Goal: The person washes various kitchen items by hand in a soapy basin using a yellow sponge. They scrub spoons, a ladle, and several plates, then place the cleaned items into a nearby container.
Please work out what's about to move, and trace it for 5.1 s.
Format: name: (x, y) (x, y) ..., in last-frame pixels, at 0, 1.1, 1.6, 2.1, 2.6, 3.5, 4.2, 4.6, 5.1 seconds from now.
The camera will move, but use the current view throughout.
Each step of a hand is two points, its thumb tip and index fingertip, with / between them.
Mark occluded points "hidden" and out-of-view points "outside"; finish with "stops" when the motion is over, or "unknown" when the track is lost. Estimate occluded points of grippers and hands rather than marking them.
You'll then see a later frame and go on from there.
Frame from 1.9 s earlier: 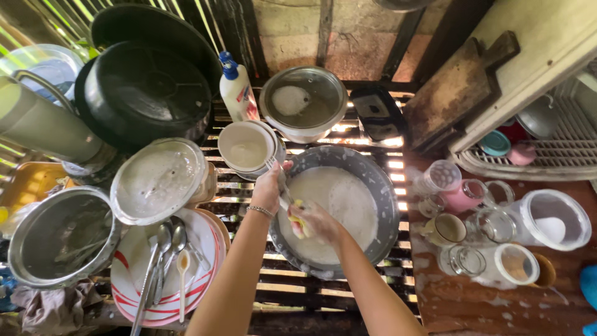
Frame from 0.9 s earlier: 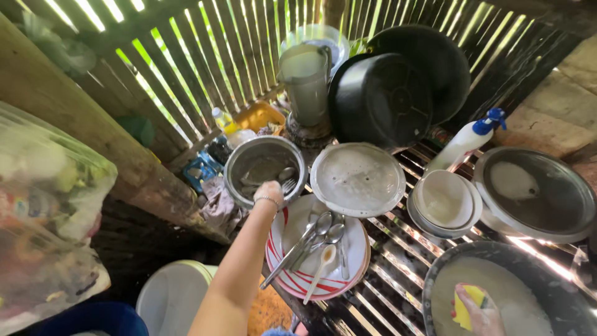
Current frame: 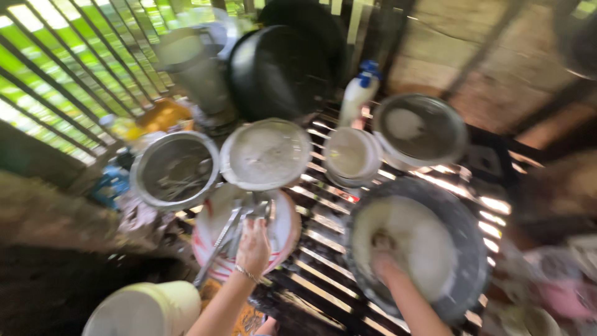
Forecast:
yellow sponge: hidden (416, 234) (377, 239) (389, 243) (404, 247) (401, 230) (417, 229) (397, 240) (385, 244)
metal spoon: (259, 217) (410, 253) (381, 228) (379, 234) (353, 209) (388, 243) (251, 208) (183, 182) (176, 182)
metal spoon: (237, 227) (237, 227) (237, 227) (237, 227) (237, 227) (237, 227) (237, 227) (237, 227) (290, 232)
left hand: (265, 232)/(264, 224) (405, 257)/(400, 255) (383, 230)/(381, 235) (372, 223)/(377, 214) (356, 203)/(357, 202) (384, 246)/(379, 246) (244, 221)/(247, 218) (183, 195)/(183, 190) (234, 231)/(230, 218)
right hand: (375, 256)/(384, 233) (413, 213)/(410, 223) (369, 236)/(370, 232) (395, 233)/(382, 225) (390, 247)/(400, 240) (419, 215)/(412, 215) (420, 207)/(416, 214) (404, 220)/(396, 227) (385, 223)/(387, 228)

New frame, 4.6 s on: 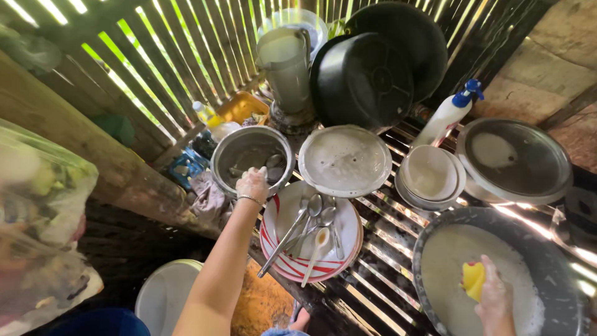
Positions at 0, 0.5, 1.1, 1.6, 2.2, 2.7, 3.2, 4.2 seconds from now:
yellow sponge: (473, 280) (457, 280) (482, 309) (494, 292) (471, 276) (481, 278) (466, 296) (493, 290)
metal spoon: (309, 221) (362, 241) (446, 271) (481, 298) (460, 259) (463, 269) (436, 221) (484, 299)
left hand: (263, 182)/(264, 177) (301, 227)/(299, 214) (433, 278)/(437, 279) (478, 310)/(477, 305) (463, 264)/(459, 268) (460, 248)/(462, 243) (441, 215)/(443, 217) (478, 308)/(473, 306)
right hand: (486, 261)/(475, 265) (463, 258)/(462, 264) (481, 295)/(481, 286) (528, 270)/(520, 279) (448, 269)/(470, 265) (490, 262)/(471, 252) (465, 288)/(466, 290) (527, 274)/(509, 285)

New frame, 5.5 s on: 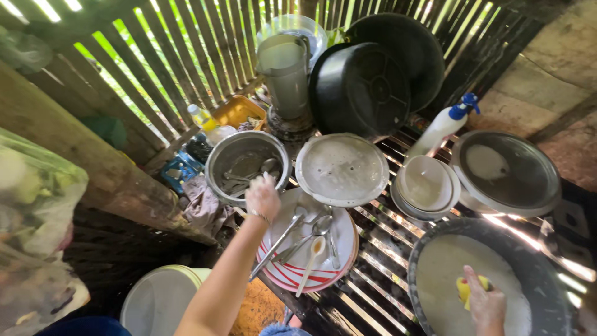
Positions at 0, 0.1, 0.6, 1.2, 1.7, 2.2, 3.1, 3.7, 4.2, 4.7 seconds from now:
yellow sponge: (468, 290) (466, 293) (471, 281) (516, 331) (508, 302) (486, 275) (482, 311) (448, 288) (490, 294) (473, 280)
metal spoon: hidden hidden (313, 228) (497, 300) (491, 310) (480, 290) (468, 271) (448, 285) (458, 284) (467, 298)
left hand: (271, 192)/(271, 187) (290, 212)/(291, 207) (312, 239)/(314, 232) (474, 301)/(480, 307) (483, 317)/(478, 312) (475, 305)/(477, 290) (464, 246)/(463, 245) (450, 280)/(456, 290) (471, 301)/(461, 305) (468, 300)/(456, 294)
right hand: (467, 268)/(465, 283) (463, 271)/(462, 284) (457, 274)/(477, 272) (520, 312)/(502, 300) (535, 286)/(531, 297) (459, 276)/(482, 268) (482, 298)/(468, 301) (438, 290)/(461, 283) (513, 281)/(494, 275) (490, 261)/(483, 261)

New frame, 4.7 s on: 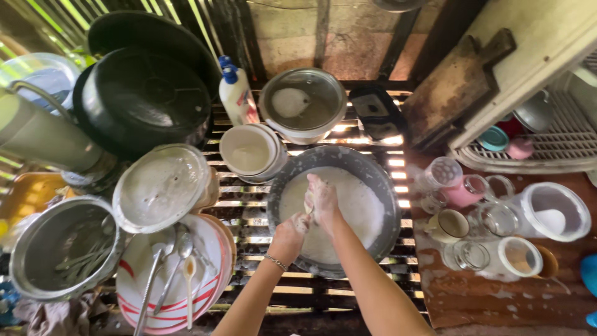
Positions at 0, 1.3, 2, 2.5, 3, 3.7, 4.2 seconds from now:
yellow sponge: (312, 198) (318, 214) (336, 217) (351, 219) (345, 199) (330, 203) (316, 207)
metal spoon: (304, 218) (56, 257) hidden hidden hidden hidden hidden
metal spoon: (176, 268) (176, 268) (213, 243) (326, 211) (334, 215) (304, 229) (310, 224)
left hand: (306, 219)/(302, 219) (168, 269)/(157, 254) (212, 249)/(219, 245) (324, 218)/(329, 218) (332, 221)/(332, 220) (305, 210)/(308, 213) (297, 188)/(299, 191)
right hand: (313, 177)/(311, 179) (317, 191)/(310, 197) (307, 219)/(319, 194) (344, 203)/(341, 200) (351, 176)/(344, 185) (302, 232)/(308, 204) (306, 199)/(300, 205)

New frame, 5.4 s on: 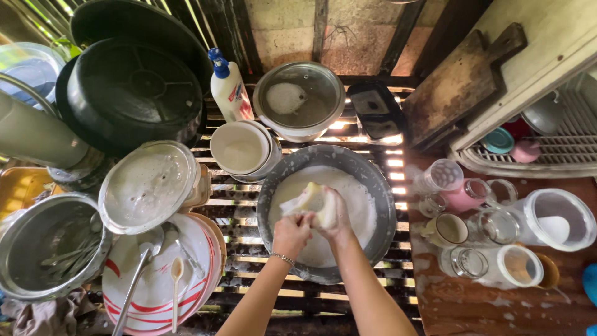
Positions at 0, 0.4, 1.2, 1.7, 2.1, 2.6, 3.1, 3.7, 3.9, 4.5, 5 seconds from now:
yellow sponge: (315, 203) (316, 203) (349, 203) (310, 201) (304, 204) (328, 203) (330, 195) (302, 216) (298, 213) (305, 226) (327, 194)
metal spoon: (298, 216) (303, 221) (69, 272) (82, 255) (82, 255) hidden hidden hidden hidden hidden hidden
cream plastic spoon: (176, 287) (176, 287) (176, 287) (176, 285) (168, 278) (311, 217) (317, 216) (284, 209) (289, 216) (297, 206) (286, 218)
left hand: (312, 215)/(312, 226) (305, 222)/(305, 226) (52, 279)/(56, 277) (176, 277)/(161, 274) (173, 276)/(176, 275) (310, 220)/(308, 223) (317, 224)/(312, 226) (288, 205)/(286, 207) (285, 203)/(288, 200) (291, 185)/(289, 196) (272, 183)/(276, 190)
right hand: (328, 186)/(314, 190) (323, 174)/(324, 196) (335, 185)/(339, 191) (297, 194)/(308, 193) (302, 214)/(306, 207) (345, 194)/(329, 189) (328, 175)/(325, 181) (292, 212)/(295, 213) (301, 201)/(289, 202) (309, 207)/(296, 216) (306, 204)/(317, 193)

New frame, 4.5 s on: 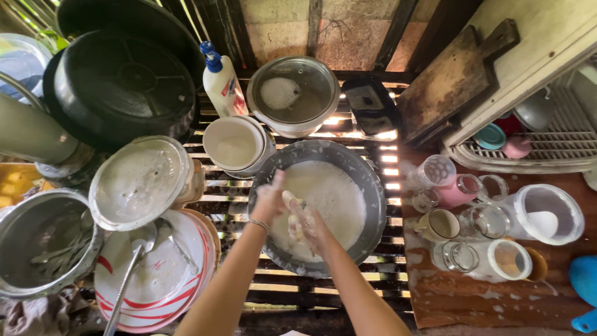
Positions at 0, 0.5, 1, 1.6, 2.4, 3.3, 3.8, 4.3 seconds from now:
yellow sponge: (297, 220) (319, 189) (286, 213) (317, 194) (289, 214) (314, 197) (310, 194) (303, 186)
cream plastic spoon: (288, 201) (278, 212) (277, 195) (260, 198) (273, 194) (285, 200) (298, 209) (283, 217)
left hand: (283, 180)/(281, 190) (264, 177)/(268, 185) (276, 177)/(275, 182) (240, 165)/(249, 174) (265, 163)/(272, 171) (284, 203)/(288, 210) (299, 215)/(296, 213) (280, 225)/(276, 225)
right hand: (301, 202)/(288, 210) (299, 199)/(310, 189) (283, 192)/(271, 193) (307, 202)/(316, 191) (280, 202)/(277, 206) (306, 208)/(305, 200) (322, 170)/(315, 180) (295, 180)/(304, 187)

